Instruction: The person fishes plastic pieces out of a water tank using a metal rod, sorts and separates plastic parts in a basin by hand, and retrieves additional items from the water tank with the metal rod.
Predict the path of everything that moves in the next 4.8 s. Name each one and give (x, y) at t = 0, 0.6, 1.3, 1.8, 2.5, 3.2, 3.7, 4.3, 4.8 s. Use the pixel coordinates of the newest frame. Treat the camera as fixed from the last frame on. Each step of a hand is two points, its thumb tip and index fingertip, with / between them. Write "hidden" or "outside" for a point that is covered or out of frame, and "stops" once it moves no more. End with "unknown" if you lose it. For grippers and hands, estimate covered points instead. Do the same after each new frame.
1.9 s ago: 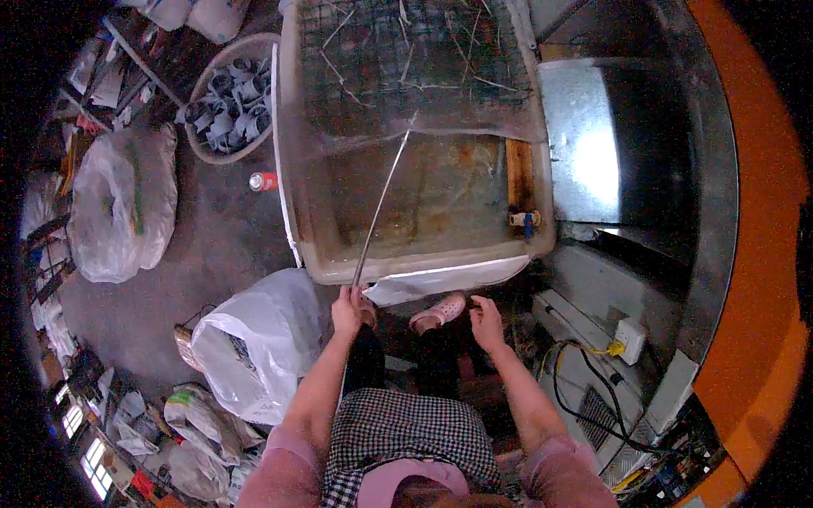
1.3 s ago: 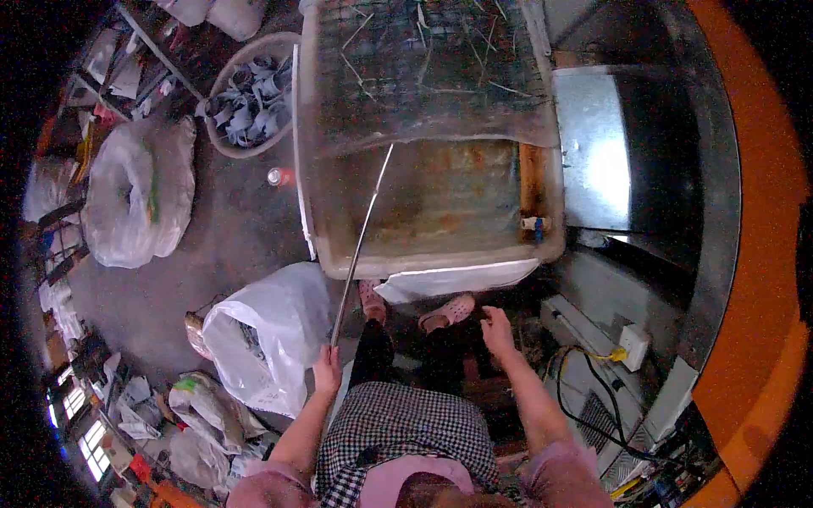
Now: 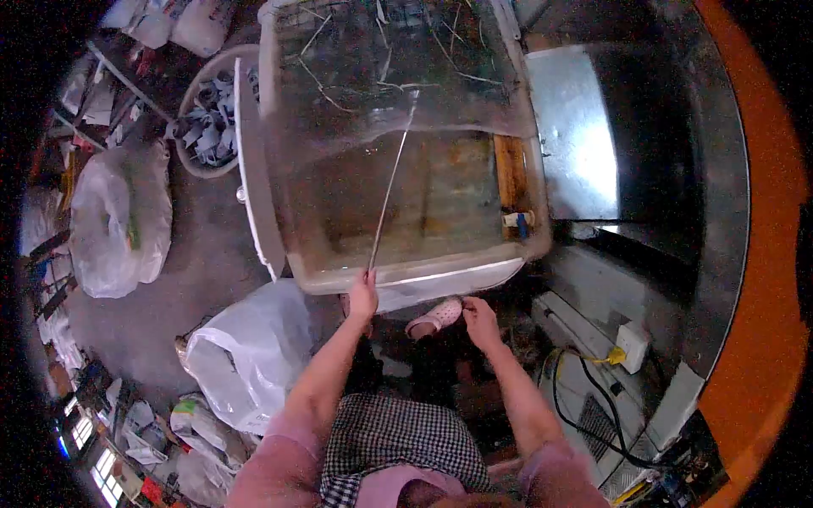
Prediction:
long metal rod: (390, 188) (422, 150) (424, 154) (423, 130) (402, 156) (398, 154) (411, 140) (392, 173) (382, 194)
left hand: (373, 272)/(370, 273) (410, 214)/(407, 218) (418, 198)/(416, 203) (416, 174)/(411, 176) (400, 196)/(395, 200) (397, 194)/(393, 198) (405, 190)/(400, 192) (383, 238)/(378, 242) (375, 273)/(373, 278)
right hand: (467, 311)/(468, 299) (472, 298)/(472, 288) (458, 291)/(457, 283) (453, 296)/(452, 284) (459, 289)/(456, 278) stops

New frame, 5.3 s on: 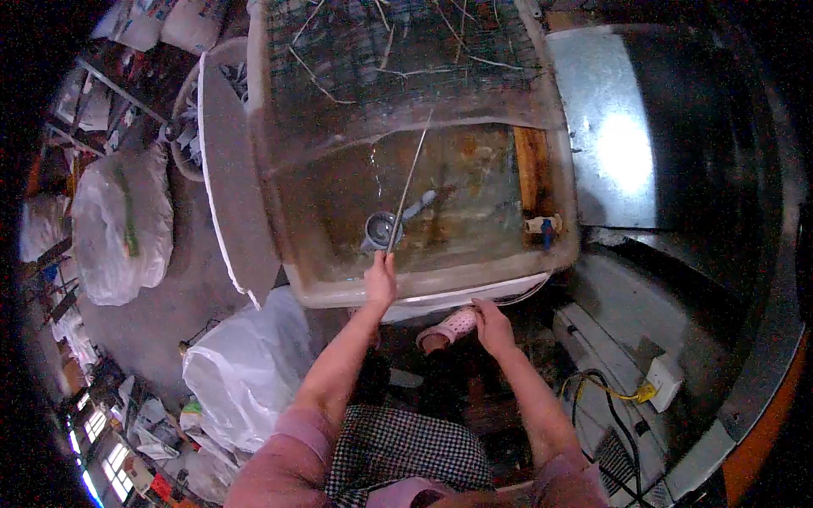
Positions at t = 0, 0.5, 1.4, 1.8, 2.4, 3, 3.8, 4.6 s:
long metal rod: (408, 184) (409, 167) (414, 150) (418, 145) (440, 113) (445, 106) (431, 130) (420, 151)
left hand: (390, 255)/(386, 258) (409, 242)/(406, 246) (403, 217)/(399, 222) (402, 204)/(396, 207) (437, 150)/(429, 155) (445, 139)/(438, 145) (422, 179)/(419, 184) (408, 209)/(404, 204)

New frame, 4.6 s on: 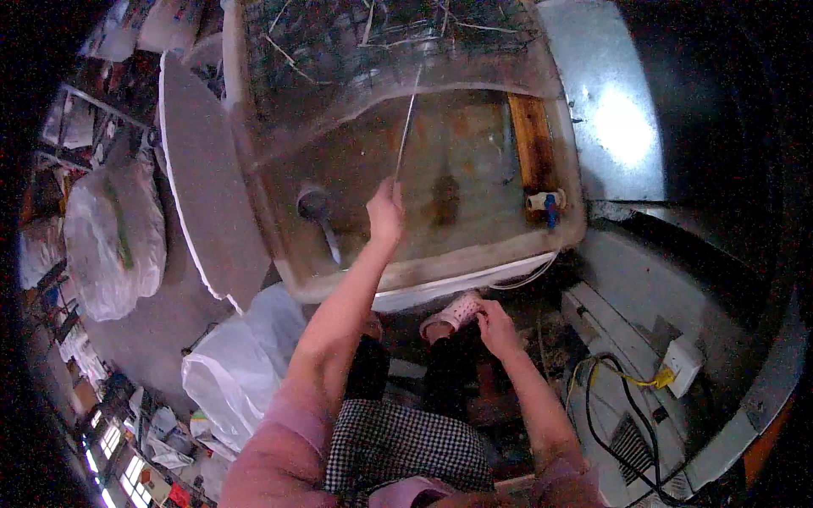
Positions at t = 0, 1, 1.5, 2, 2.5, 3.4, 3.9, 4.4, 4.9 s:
long metal rod: (406, 127) (439, 156) (463, 165) (476, 167) (477, 183) (484, 147) (496, 151) (471, 135) (485, 108)
left hand: (398, 191)/(393, 187) (439, 215)/(436, 211) (412, 296)/(404, 273) (371, 373)/(371, 361) (368, 376)/(370, 367) (381, 362)/(382, 351) (377, 357)/(378, 347) (381, 353)/(383, 343) (378, 349)/(380, 339)
right hand: (481, 316)/(482, 303) (451, 248)/(442, 251) (466, 262)/(474, 253) (474, 270)/(482, 259) (484, 289)/(490, 276) (497, 222)/(505, 212) (501, 233)/(512, 220) (477, 200)/(486, 190) (483, 163)/(495, 156)

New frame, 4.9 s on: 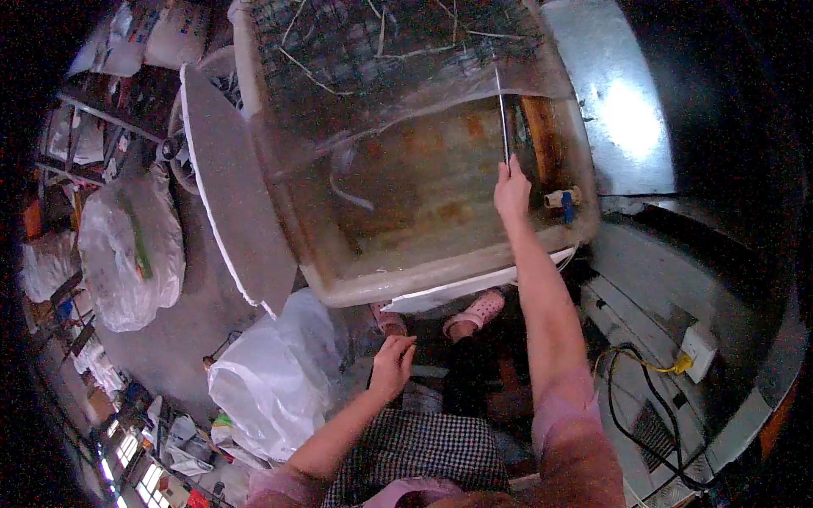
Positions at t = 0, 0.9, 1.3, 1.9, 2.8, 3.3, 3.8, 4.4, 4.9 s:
long metal rod: (502, 112) (481, 110) (489, 131) (486, 128) (498, 126) (516, 197) (504, 221) (472, 157) (445, 110)
left hand: (411, 348)/(413, 338) (404, 351)/(405, 343) (403, 351)/(404, 343) (407, 351)/(408, 344) (409, 353)/(409, 345) (385, 376)/(384, 369) (383, 378)/(383, 370) (387, 372)/(387, 364) (393, 366)/(392, 357)
right hand: (503, 165)/(513, 158) (494, 162)/(503, 153) (511, 200)/(517, 187) (504, 194)/(512, 183) (523, 203)/(528, 188) (579, 311)/(582, 291) (597, 342)/(597, 320) (534, 226)/(533, 204) (491, 166)/(495, 148)

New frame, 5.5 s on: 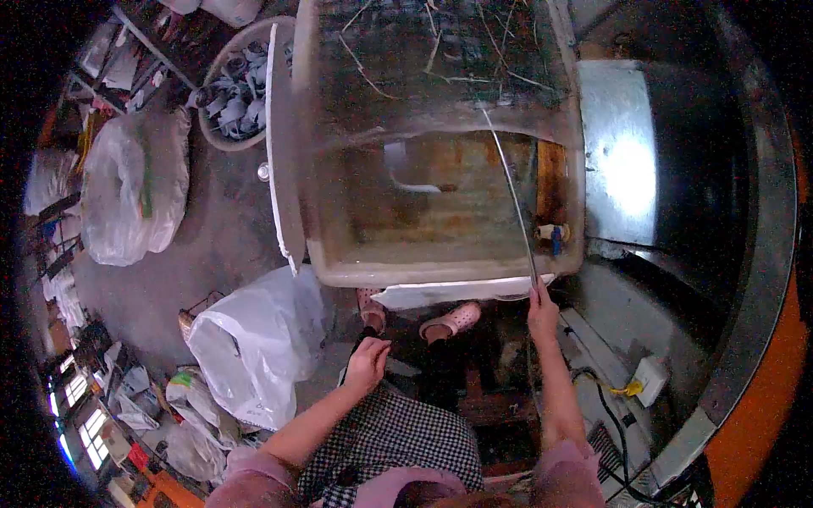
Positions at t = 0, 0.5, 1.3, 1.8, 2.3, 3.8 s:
long metal rod: (514, 197) (514, 206) (509, 202) (487, 247) (439, 249) (421, 222)
grey plastic spout with curved handle: (395, 155) (395, 155) (395, 155) (395, 155) (395, 155) (375, 202)
left hand: (386, 351)/(388, 344) (372, 351)/(372, 343) (362, 357)/(363, 350) (405, 269)/(398, 263) (409, 191)/(406, 195) (389, 229)/(388, 210)
right hand: (532, 293)/(538, 281) (525, 316)/(530, 308) (525, 310)/(533, 298) (512, 341)/(515, 329) (426, 328)/(427, 326) (396, 219)/(410, 202)

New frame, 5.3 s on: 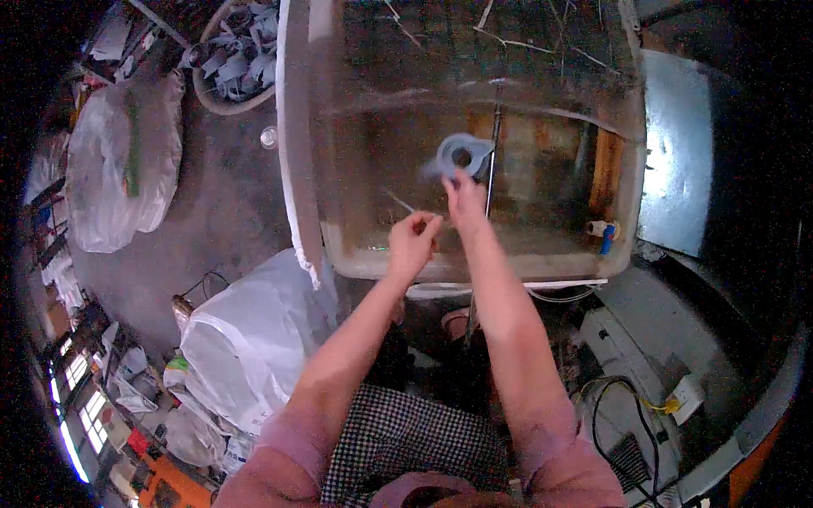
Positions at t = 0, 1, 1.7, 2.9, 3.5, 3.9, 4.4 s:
long metal rod: (488, 210) (575, 283) (573, 380) (531, 229) (436, 126) (443, 125) (460, 125)
grey plastic spout with curved handle: (460, 157) (483, 130) (483, 130) hidden hidden hidden hidden
left hand: (440, 220)/(438, 223) (246, 388)/(237, 381) (266, 437)/(250, 425) (286, 431)/(280, 421) (286, 420)/(281, 411) (285, 416)/(280, 406) (285, 414)/(280, 404)
right hand: (458, 168)/(458, 165) (570, 390)/(581, 370) (574, 460)/(583, 441) (558, 324)/(560, 310) (458, 186)/(463, 175) (458, 188)/(464, 178) (475, 196)/(483, 184)

